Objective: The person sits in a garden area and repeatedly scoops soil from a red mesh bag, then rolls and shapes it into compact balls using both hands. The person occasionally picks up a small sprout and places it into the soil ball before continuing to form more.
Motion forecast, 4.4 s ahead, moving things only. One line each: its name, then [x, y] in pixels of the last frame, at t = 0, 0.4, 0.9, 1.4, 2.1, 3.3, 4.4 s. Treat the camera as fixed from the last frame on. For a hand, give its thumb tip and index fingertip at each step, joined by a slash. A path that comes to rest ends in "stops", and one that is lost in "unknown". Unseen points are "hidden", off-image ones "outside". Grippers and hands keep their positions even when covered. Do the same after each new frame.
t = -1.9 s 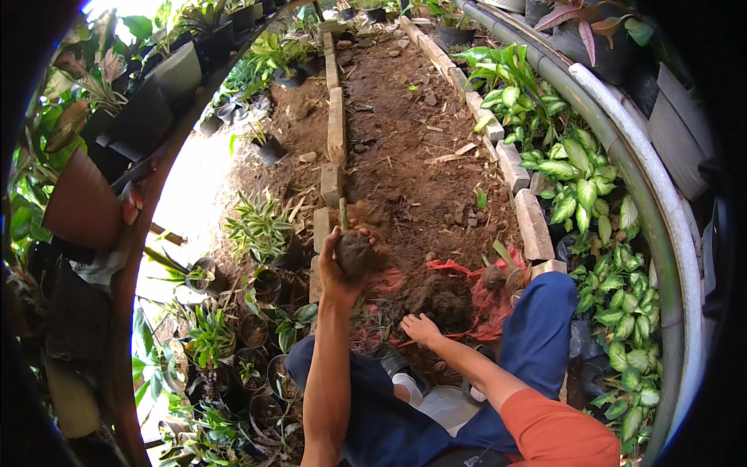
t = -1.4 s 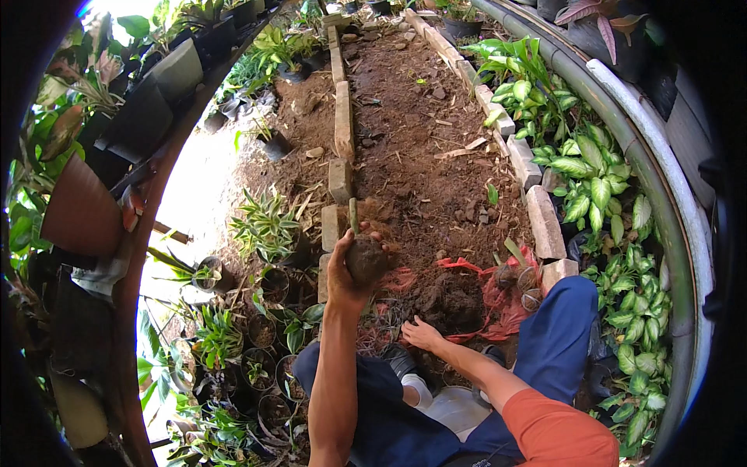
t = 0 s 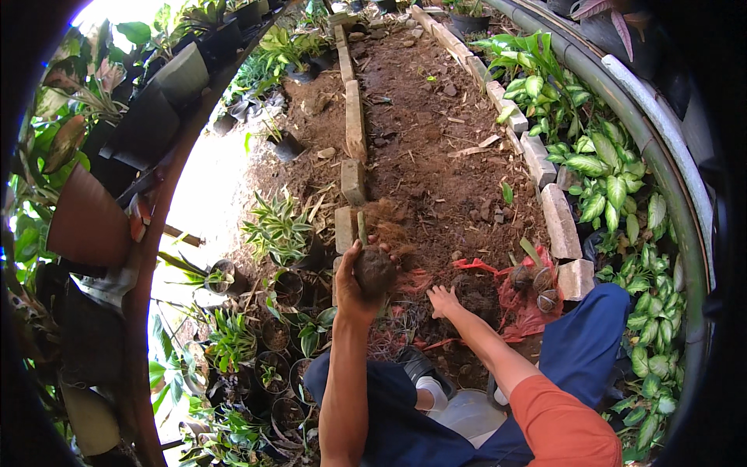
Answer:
soil ball with green sprout: [373, 271] [369, 274] [370, 271] [381, 268] [426, 261] [433, 264] [422, 279]
left hand: [354, 243]/[371, 239] [351, 247]/[367, 242] [350, 245]/[369, 241] [361, 242]/[379, 240] [413, 231]/[428, 232] [422, 234]/[434, 235] [411, 252]/[424, 253]
right hand: [433, 316]/[430, 292] [435, 317]/[433, 300] [424, 307]/[432, 299] [451, 295]/[449, 307] [492, 311]/[499, 310] [494, 332]/[494, 295] [498, 323]/[482, 297]

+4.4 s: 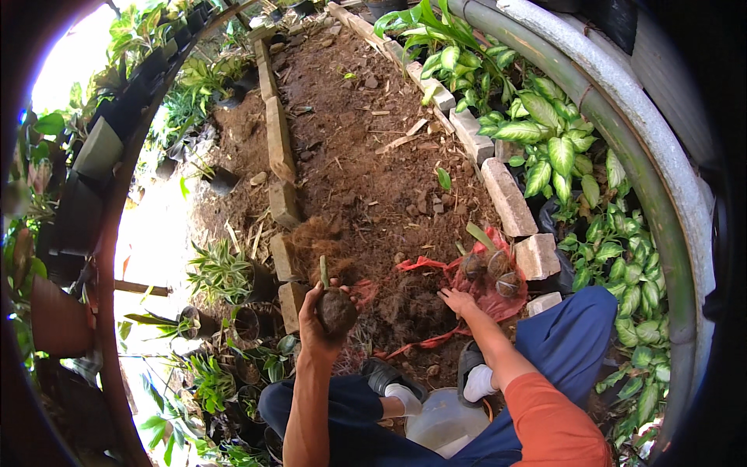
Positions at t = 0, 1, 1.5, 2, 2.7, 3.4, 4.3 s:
right hand: [462, 315]/[439, 291] [456, 305]/[447, 295] [455, 308]/[449, 296] [457, 306]/[455, 291] [461, 324]/[461, 302] [468, 317]/[461, 306] [468, 309]/[464, 292]

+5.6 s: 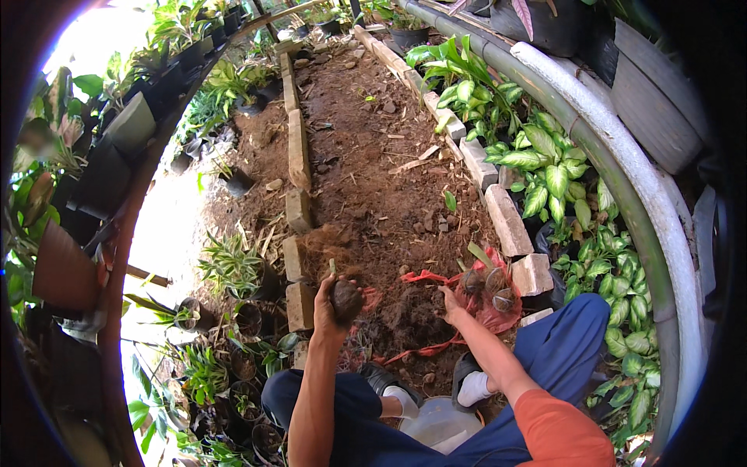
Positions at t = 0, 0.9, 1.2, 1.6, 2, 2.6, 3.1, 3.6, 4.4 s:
soil ball with green sprout: [347, 299] [346, 301] [348, 301] [348, 301] [349, 307] [371, 322] [373, 327] [372, 335] [372, 335]
small lump of dark soil: hidden hidden hidden hidden hidden hidden [428, 301] [432, 293] [412, 283]
left hand: [331, 275]/[342, 276] [333, 278]/[341, 280] [334, 279]/[343, 281] [336, 280]/[344, 282] [339, 284]/[346, 288] [371, 298]/[370, 305] [388, 317]/[374, 321] [396, 334]/[375, 327] [389, 296]/[399, 300]
right hand: [439, 285]/[435, 292] [417, 326]/[409, 301] [416, 327]/[411, 303] [414, 324]/[412, 309] [425, 295]/[426, 301] [429, 284]/[438, 292] [431, 279]/[427, 301] [436, 271]/[441, 279] [424, 263]/[404, 269]

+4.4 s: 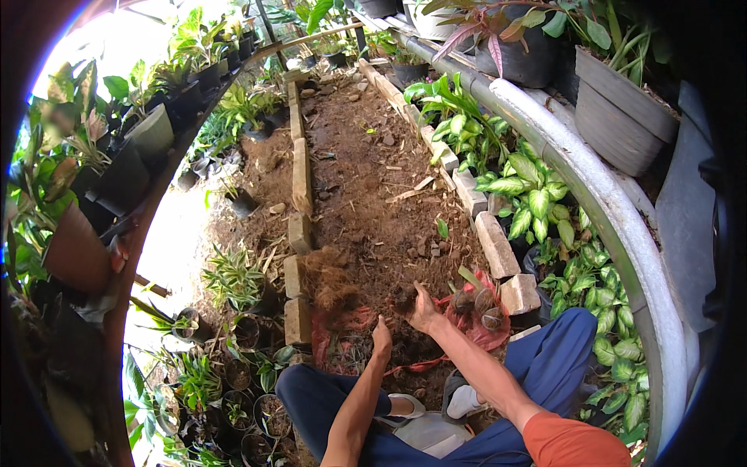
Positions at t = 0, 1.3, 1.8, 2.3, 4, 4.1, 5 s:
small lump of dark soil: [404, 300] [381, 300] [388, 308] [383, 309] [381, 290] stops
left hand: [382, 314]/[392, 319] [363, 284]/[381, 280] [373, 280]/[384, 296] [366, 277]/[383, 284] [367, 269]/[377, 269] [368, 268]/[377, 269] [362, 271]/[379, 266]
right hand: [415, 281]/[397, 287] [381, 292]/[377, 284] [400, 279]/[398, 276] [421, 256]/[403, 269] [436, 239]/[407, 257] stops

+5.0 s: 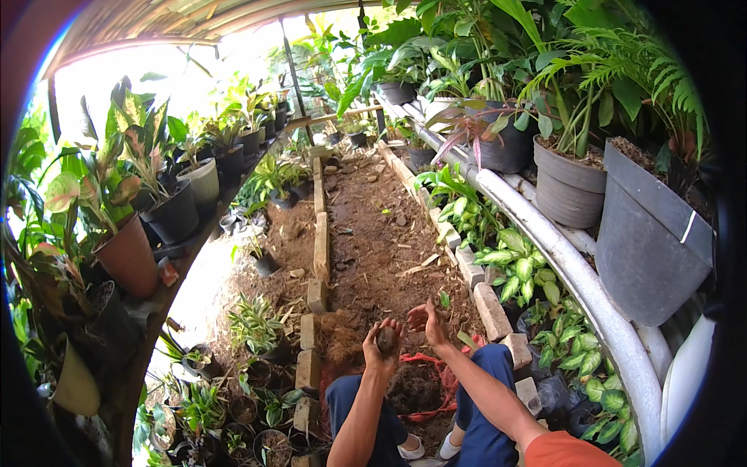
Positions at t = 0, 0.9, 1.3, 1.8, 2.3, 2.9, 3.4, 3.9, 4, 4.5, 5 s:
small lump of dark soil: [385, 339] [393, 339] [424, 328] [430, 322] [420, 324] [431, 318] [426, 320] [421, 320] [426, 323] [432, 323] [432, 321]
left hand: [373, 322]/[387, 319] [362, 325]/[392, 326] [361, 327]/[385, 329] [368, 329]/[387, 331] [369, 329]/[387, 331] [369, 328]/[386, 330] [371, 329]/[388, 331] [371, 328]/[388, 332] [372, 328]/[389, 331] [373, 329]/[390, 332] [384, 328]/[396, 333]
right hand: [431, 299]/[411, 314] [389, 341]/[390, 326] [419, 308]/[414, 313] [421, 302]/[425, 313] [424, 300]/[409, 307] [427, 298]/[428, 310] [426, 297]/[420, 309] [424, 297]/[416, 309] [426, 297]/[417, 306] [428, 300]/[426, 310] [431, 297]/[425, 303]

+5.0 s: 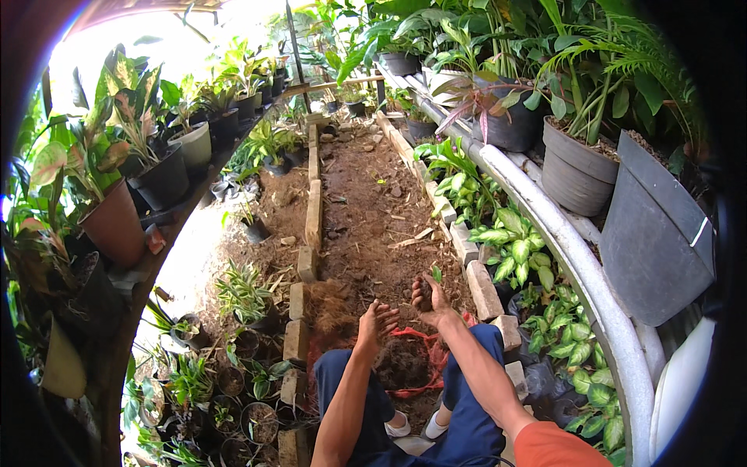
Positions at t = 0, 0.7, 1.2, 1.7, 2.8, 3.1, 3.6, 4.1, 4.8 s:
small lump of dark soil: [425, 297] [427, 290] [430, 292] [425, 292] [381, 314] [375, 318] [372, 316] [373, 312] [376, 304]
left hand: [375, 300]/[387, 306] [379, 301]/[391, 307] [379, 301]/[392, 307] [379, 301]/[391, 307] [363, 298]/[385, 299] [361, 299]/[372, 308] [357, 297]/[371, 305] [359, 291]/[368, 291] [359, 294]/[370, 292]
right hand: [426, 271]/[419, 277] [431, 269]/[419, 272] [429, 268]/[427, 282] [432, 267]/[417, 272] [386, 298]/[383, 292] [405, 283]/[393, 295] [415, 275]/[399, 290] [433, 268]/[407, 281] [435, 268]/[407, 284]

